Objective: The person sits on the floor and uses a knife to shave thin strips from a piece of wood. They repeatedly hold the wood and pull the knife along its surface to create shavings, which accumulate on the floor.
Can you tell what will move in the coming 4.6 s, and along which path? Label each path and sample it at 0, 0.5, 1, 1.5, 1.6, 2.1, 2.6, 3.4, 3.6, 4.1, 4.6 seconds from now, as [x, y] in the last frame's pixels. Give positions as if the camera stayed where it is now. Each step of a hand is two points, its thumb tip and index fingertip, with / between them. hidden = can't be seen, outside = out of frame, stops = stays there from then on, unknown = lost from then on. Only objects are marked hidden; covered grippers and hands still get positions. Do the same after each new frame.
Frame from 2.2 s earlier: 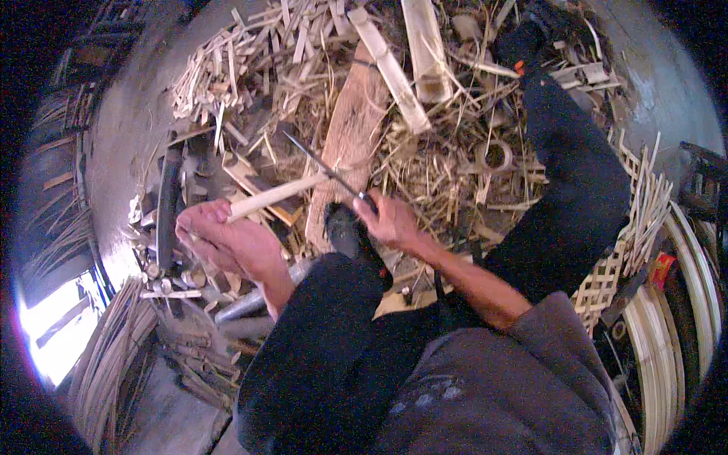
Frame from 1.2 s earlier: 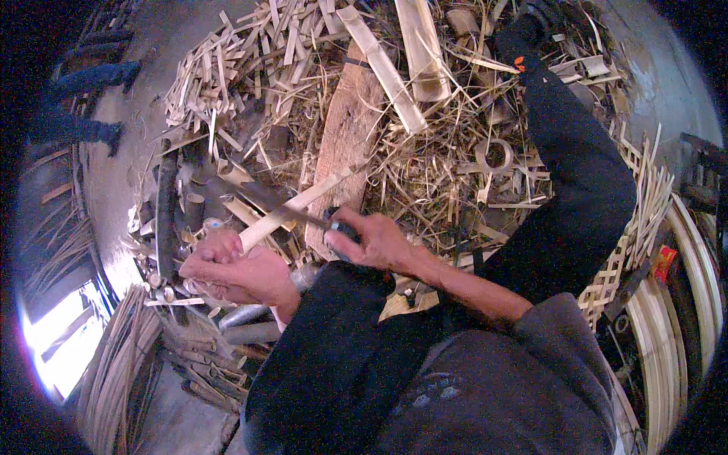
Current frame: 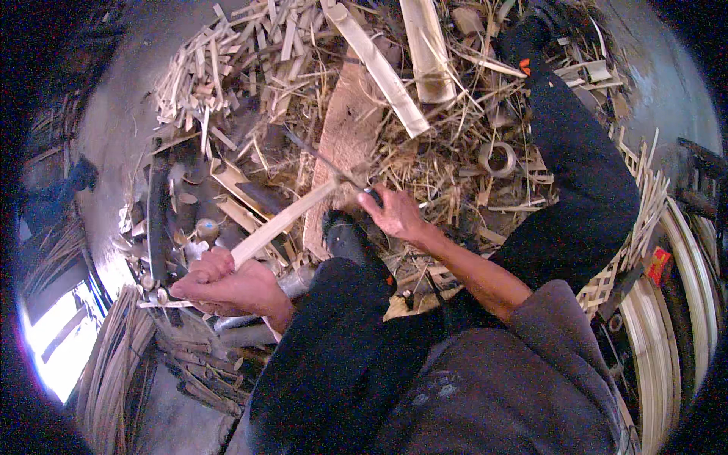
large knife with black handle: [336, 168] [335, 176] [318, 193] [347, 166] [337, 179] [364, 165] [331, 171] [325, 230] [329, 235] [310, 214] [296, 223]
flat pale bamboo strip: [273, 227] [276, 230] [274, 230] [270, 224] [267, 223] [246, 212] [299, 175] [343, 182] [346, 179] [342, 184] [338, 186]
left hand: [169, 290]/[209, 284] [177, 294]/[216, 289] [187, 298]/[216, 282] [181, 277]/[201, 260] [178, 272]/[197, 258] [184, 222]/[187, 212] [319, 188]/[298, 162] [356, 199]/[331, 181] [360, 198]/[335, 177] [358, 199]/[334, 175] [342, 209]/[305, 159]
right hand: [359, 202]/[372, 194] [360, 202]/[372, 194] [355, 224]/[366, 215] [370, 199]/[384, 197] [370, 205]/[384, 201] [382, 190]/[387, 198] [396, 265]/[365, 169] [376, 267]/[383, 301] [378, 269]/[384, 299] [363, 289]/[345, 226] [349, 317]/[329, 235]

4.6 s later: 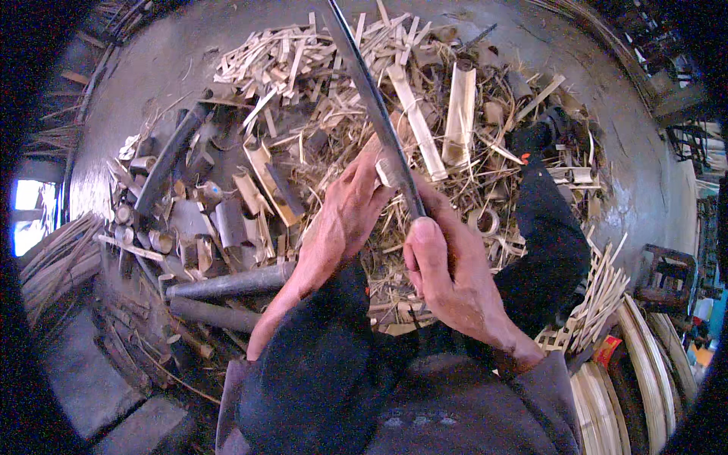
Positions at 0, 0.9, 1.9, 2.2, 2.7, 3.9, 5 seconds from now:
large knife with black handle: [392, 154] [375, 214] [370, 203] [365, 191] [402, 165] [406, 166] [373, 141]
flat pale bamboo strip: [387, 173] [308, 188] [309, 191] [313, 186] [333, 152] [388, 169] [375, 168]
left hand: [383, 190]/[373, 147] [248, 176]/[266, 191] [235, 185]/[248, 193] [242, 174]/[252, 182] [326, 133]/[328, 115] [390, 170]/[398, 164] [386, 180]/[388, 158]
right hand: [404, 223]/[396, 179] [384, 244]/[394, 241] [361, 220]/[369, 226] [376, 222]/[387, 227] [411, 222]/[416, 199] [437, 195]/[415, 243] [415, 209]/[406, 175]

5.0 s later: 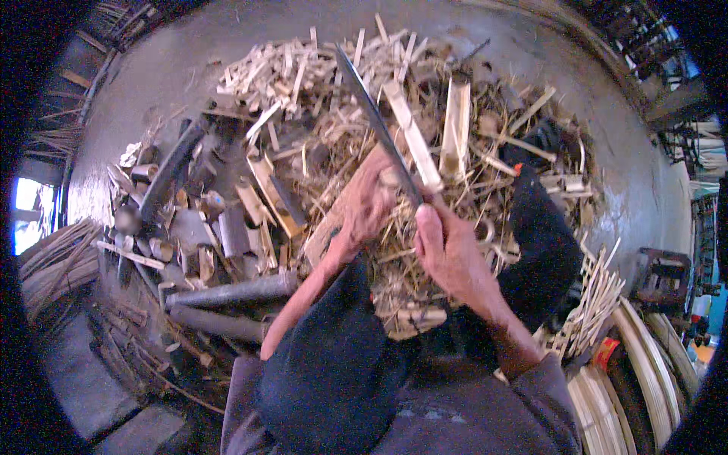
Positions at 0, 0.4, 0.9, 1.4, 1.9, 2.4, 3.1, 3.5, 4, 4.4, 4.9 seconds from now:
large knife with black handle: [392, 154] [398, 141] [402, 130] [389, 152] [426, 140] [446, 132] [422, 149] [414, 160] [393, 173] [396, 137] [395, 140]
flat pale bamboo strip: [390, 179] [392, 174] [382, 161] [380, 186] [426, 147] [435, 135] [430, 136] [418, 148] [411, 152] [403, 151] [399, 151]
left hand: [399, 190]/[402, 170] [393, 186]/[389, 161] [357, 206]/[345, 178] [404, 144]/[398, 113] [456, 121]/[445, 110] [466, 110]/[457, 102] [458, 106]/[446, 99] [451, 106]/[437, 101] [439, 109]/[430, 106] [424, 105]/[428, 108] [428, 101]/[429, 101]
right hand: [427, 213]/[420, 184] [435, 199]/[426, 178] [429, 171]/[424, 191] [407, 181]/[402, 167] [426, 164]/[424, 161] [442, 156]/[446, 154] [423, 171]/[425, 170] [409, 185]/[411, 182] [399, 197]/[402, 194] [394, 165]/[397, 153] [391, 161]/[389, 152]

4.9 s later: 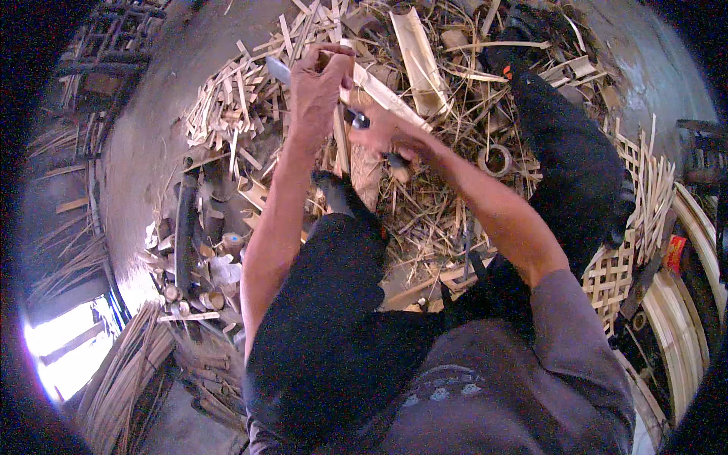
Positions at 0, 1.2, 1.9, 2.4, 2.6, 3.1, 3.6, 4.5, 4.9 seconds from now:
large knife with black handle: [345, 113] [326, 121] [357, 181] [349, 187] [356, 180] [331, 195] [374, 202] stops
flat pale bamboo strip: [339, 131] [298, 161] [277, 184] [286, 205] [310, 192] [291, 197] [295, 210] [282, 207] [320, 206]
thin pale bamboo slat: [367, 72] [367, 72] [367, 72] [345, 133] [338, 155] [298, 178] [513, 37] [559, 19] [550, 16]
left hand: [337, 60]/[342, 59] [236, 122]/[259, 136] [257, 163]/[268, 154] [233, 223]/[265, 221] [260, 201]/[288, 198] [244, 203]/[257, 184] [222, 239]/[245, 224] [276, 193]/[253, 194] [282, 184]/[260, 182]
right hand: [350, 138]/[347, 127] [352, 156]/[358, 168] [366, 203]/[381, 199] [363, 208]/[377, 214] [371, 201]/[383, 209] [352, 219]/[360, 211] [380, 214]/[390, 220] [503, 41]/[506, 42] [406, 148]/[407, 139]

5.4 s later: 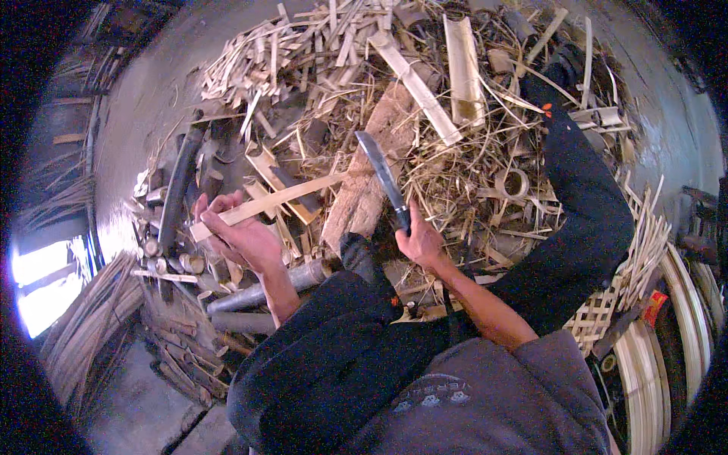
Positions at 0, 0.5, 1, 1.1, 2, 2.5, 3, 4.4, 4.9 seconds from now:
large knife with black handle: [387, 184] [378, 189] [379, 185] [388, 157] [352, 208] [409, 180] [414, 182] stops
flat pale bamboo strip: [270, 201] [300, 194] [257, 170] [289, 143] [333, 186] [350, 132] [337, 189] [377, 178] [377, 178]
thin pale bamboo slat: [587, 63] [587, 63] [587, 63] [587, 63] [587, 63] [587, 63] [587, 53] [313, 182] [419, 139]
left hand: [205, 215]/[207, 197] [222, 222]/[254, 218] [326, 174]/[323, 167] [319, 173]/[320, 171] [333, 257]/[342, 238] [335, 208]/[331, 190] [336, 239]/[326, 224] [272, 143]/[293, 138] [382, 203]/[371, 183]
right hand: [401, 231]/[416, 200] [384, 223]/[393, 215] [401, 217]/[412, 208] [413, 201]/[422, 185] [409, 184]/[412, 166] [424, 196]/[433, 187] [578, 96]/[589, 97] [390, 231]/[395, 236] [430, 208]/[429, 207]

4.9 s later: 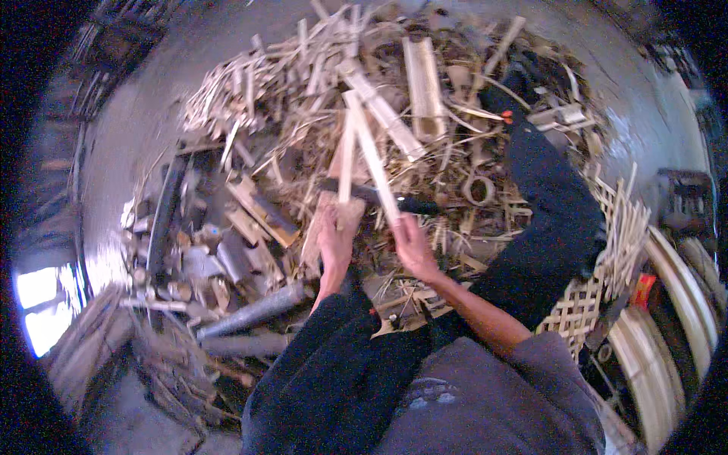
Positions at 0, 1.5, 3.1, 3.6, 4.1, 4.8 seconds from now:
large knife with black handle: [379, 198] [379, 198] [434, 197] [404, 178] [356, 140] [329, 155]
wide split bamboo piece: [382, 110] [366, 127] [336, 158] [288, 167] [321, 145] [352, 160]
left hand: [349, 224]/[336, 207] [406, 236]/[408, 222] [331, 158]/[328, 143] [278, 160]/[264, 147] [332, 145]/[321, 141] [356, 169]/[351, 155]
right hand: [393, 223]/[393, 222] [419, 173]/[420, 168] [446, 224]/[450, 218] [423, 232]/[425, 209] [402, 196]/[395, 152] [382, 205]/[368, 166]

